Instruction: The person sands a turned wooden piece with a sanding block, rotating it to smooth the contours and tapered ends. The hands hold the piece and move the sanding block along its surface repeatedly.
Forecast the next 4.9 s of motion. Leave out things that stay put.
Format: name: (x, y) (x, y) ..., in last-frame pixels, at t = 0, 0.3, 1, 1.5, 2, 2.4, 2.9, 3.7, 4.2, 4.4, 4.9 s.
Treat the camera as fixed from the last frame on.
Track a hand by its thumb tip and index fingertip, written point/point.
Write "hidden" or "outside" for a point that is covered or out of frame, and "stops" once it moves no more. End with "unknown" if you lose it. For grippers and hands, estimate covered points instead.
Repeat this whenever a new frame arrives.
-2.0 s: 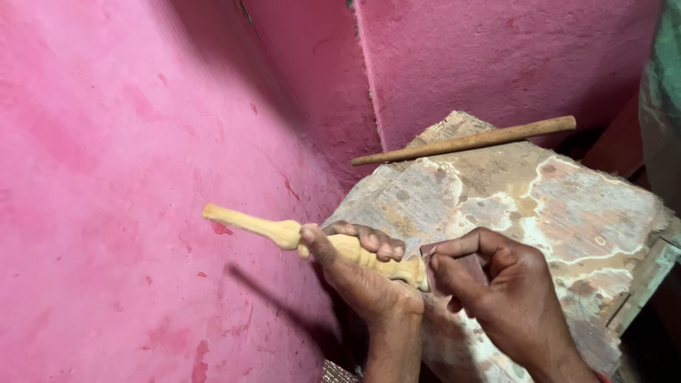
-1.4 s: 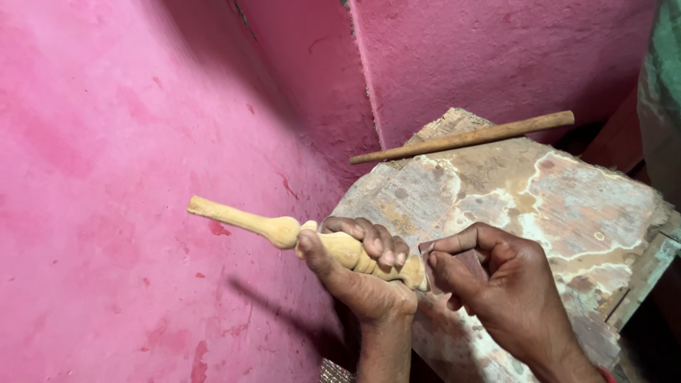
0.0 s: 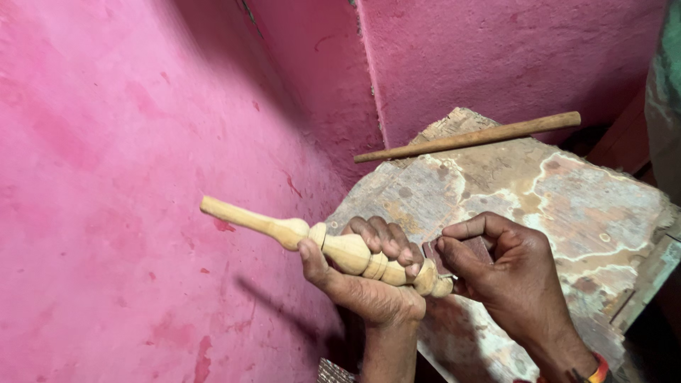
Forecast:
turned wooden spindle: (360, 259) (357, 261) (375, 248) (360, 255) (355, 255) (361, 261) (358, 257) (357, 258) (342, 258) (354, 259) (359, 266)
flat folded maroon sandpaper: (458, 255) (457, 256) (488, 236) (456, 252) (449, 265) (454, 255) (452, 263) (450, 253) (440, 271) (449, 265) (449, 259)
left hand: (290, 246)/(367, 248) (285, 250)/(362, 248) (329, 214)/(362, 223) (314, 226)/(352, 237) (314, 231)/(348, 237) (318, 232)/(356, 238) (319, 230)/(354, 237) (307, 229)/(343, 236) (294, 235)/(333, 238) (306, 236)/(346, 238) (311, 241)/(349, 242)
right hand: (446, 246)/(443, 243) (443, 249)/(440, 246) (481, 223)/(478, 212) (445, 239)/(448, 220) (433, 252)/(432, 236) (442, 246)/(441, 232) (436, 252)/(436, 230) (449, 241)/(440, 231) (428, 255)/(427, 255) (441, 252)/(432, 253) (437, 247)/(430, 249)

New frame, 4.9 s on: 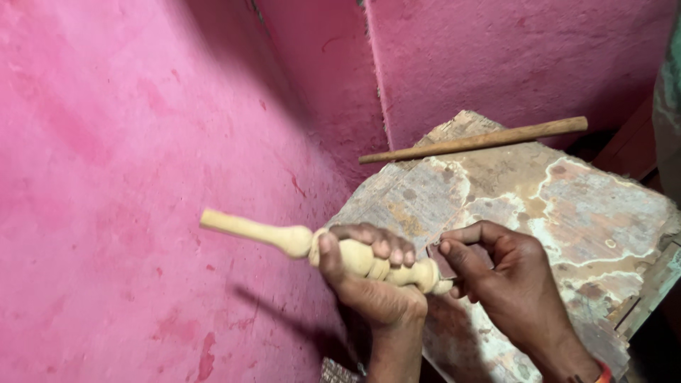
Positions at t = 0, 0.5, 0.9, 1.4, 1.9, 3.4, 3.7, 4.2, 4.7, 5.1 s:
turned wooden spindle: (367, 264) (358, 261) (357, 260) (349, 259) (368, 260) (348, 270) (347, 266) (364, 261) (345, 264) (337, 257)
flat folded maroon sandpaper: (456, 259) (448, 262) (448, 265) (445, 255) (504, 214) (450, 262) (454, 247) (546, 195) (507, 215) (488, 223)
left hand: (319, 238)/(357, 239) (304, 237)/(344, 239) (304, 238)/(346, 238) (292, 234)/(337, 236) (313, 240)/(354, 237) (297, 252)/(353, 253) (290, 250)/(349, 249) (303, 239)/(364, 249) (286, 247)/(346, 250) (284, 243)/(338, 249)
right hand: (445, 247)/(437, 248) (439, 246)/(438, 250) (445, 249)/(439, 253) (442, 243)/(441, 255) (513, 212)/(505, 213) (452, 245)/(452, 230) (471, 240)/(471, 222) (538, 200)/(521, 202) (496, 233)/(494, 217) (486, 240)/(477, 201)

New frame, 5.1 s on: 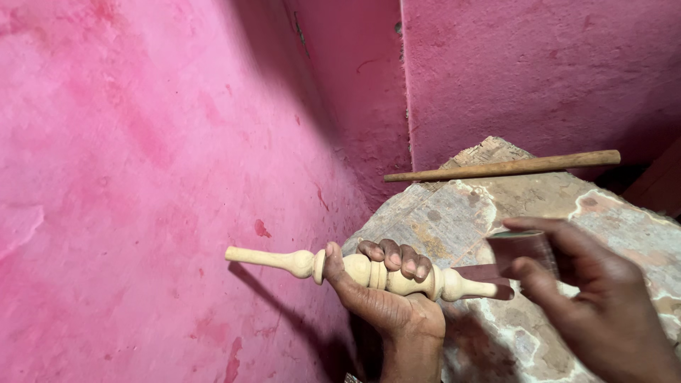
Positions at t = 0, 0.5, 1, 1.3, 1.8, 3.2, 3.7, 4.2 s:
turned wooden spindle: (372, 273) (379, 271) (377, 272) (379, 273) (381, 275) (394, 267) (403, 262) (411, 260)
flat folded maroon sandpaper: (521, 253) (559, 255) (508, 315) (508, 315) (508, 315) hidden hidden hidden
small rolled maroon sandpaper: (540, 294) (540, 294) (540, 294) (535, 291) (568, 252) (492, 300) (497, 300) (499, 299)
left hand: (322, 256)/(374, 266) (332, 242)/(378, 257) (332, 245)/(378, 258) (334, 243)/(379, 257) (333, 249)/(383, 262) (361, 236)/(401, 256) (370, 229)/(410, 250) (377, 227)/(410, 248)
right hand: (520, 270)/(512, 230) (571, 257)/(569, 232) (539, 289)/(539, 280) (531, 308)/(538, 289) (574, 257)/(567, 245) (502, 300)/(496, 284) (502, 300)/(495, 285) (498, 302)/(492, 289)

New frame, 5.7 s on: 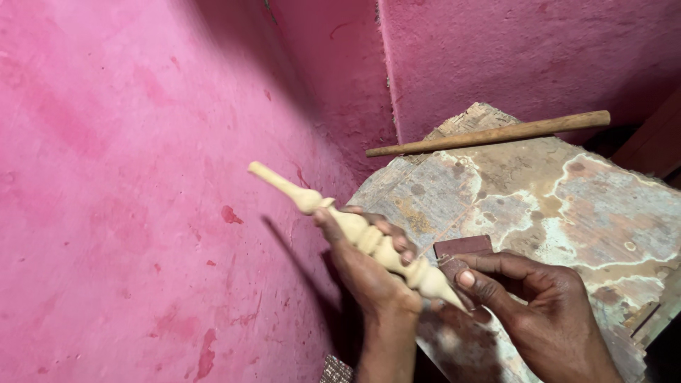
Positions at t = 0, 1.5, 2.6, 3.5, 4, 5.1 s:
turned wooden spindle: (368, 239) (376, 245) (372, 245) (386, 249) (362, 252) (369, 260)
left hand: (312, 218)/(359, 213) (331, 227)/(363, 228) (330, 228)/(358, 229) (340, 232)/(370, 225) (300, 246)/(346, 223) (346, 235)/(359, 237)

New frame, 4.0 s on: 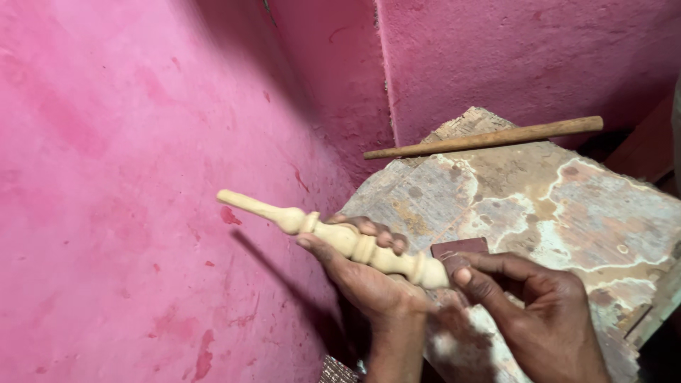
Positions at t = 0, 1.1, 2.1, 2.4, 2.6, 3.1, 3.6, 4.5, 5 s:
turned wooden spindle: (362, 249) (368, 257) (381, 249) (390, 247) (392, 242) (369, 250) (372, 251) (371, 252) (379, 252)
small rolled maroon sandpaper: (460, 272) (466, 270) (466, 264) (467, 261) (482, 257) (452, 272) (465, 265) stops
left hand: (299, 242)/(345, 220) (346, 232)/(359, 234) (339, 216)/(370, 228) (351, 211)/(377, 220) (354, 214)/(371, 205) (336, 219)/(359, 231) (330, 220)/(356, 230) (341, 223)/(364, 234) (337, 218)/(360, 226)
right hand: (465, 272)/(458, 255) (470, 270)/(467, 256) (472, 278)/(468, 265) (472, 269)/(470, 258) (483, 257)/(477, 251) (465, 276)/(460, 259) (465, 270)/(466, 256) (470, 270)/(471, 262) (468, 268)/(463, 256)

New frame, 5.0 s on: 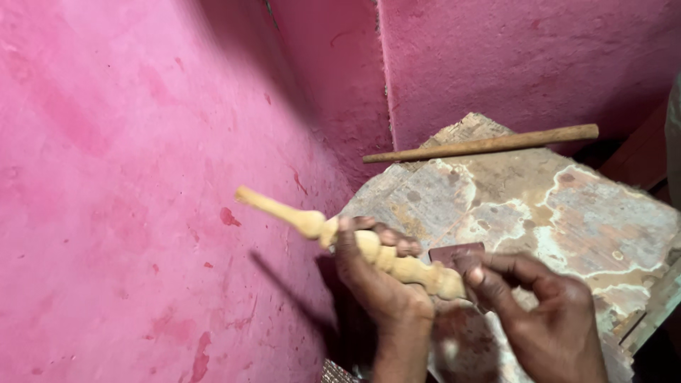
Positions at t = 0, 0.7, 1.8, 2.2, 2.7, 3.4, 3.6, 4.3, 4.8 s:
turned wooden spindle: (383, 257) (371, 265) (405, 265) (404, 261) (414, 225) (416, 226) (413, 235) (405, 219) (443, 233)
small rolled maroon sandpaper: (469, 271) (464, 272) (628, 218) (578, 232) (526, 246) (592, 234) (625, 233) (590, 209) (542, 216)
left hand: (342, 223)/(364, 231) (330, 227)/(363, 237) (356, 231)/(392, 247) (357, 231)/(390, 240) (400, 211)/(425, 205) (483, 228)/(458, 210) (483, 238)/(457, 213) (468, 222)/(455, 204) (510, 242)/(493, 215)
right hand: (470, 273)/(465, 262) (471, 274)/(468, 259) (656, 204)/(605, 189) (565, 222)/(533, 232) (531, 243)/(512, 256) (612, 222)/(594, 199) (640, 208)/(613, 183) (594, 220)/(576, 198) (541, 233)/(542, 213)

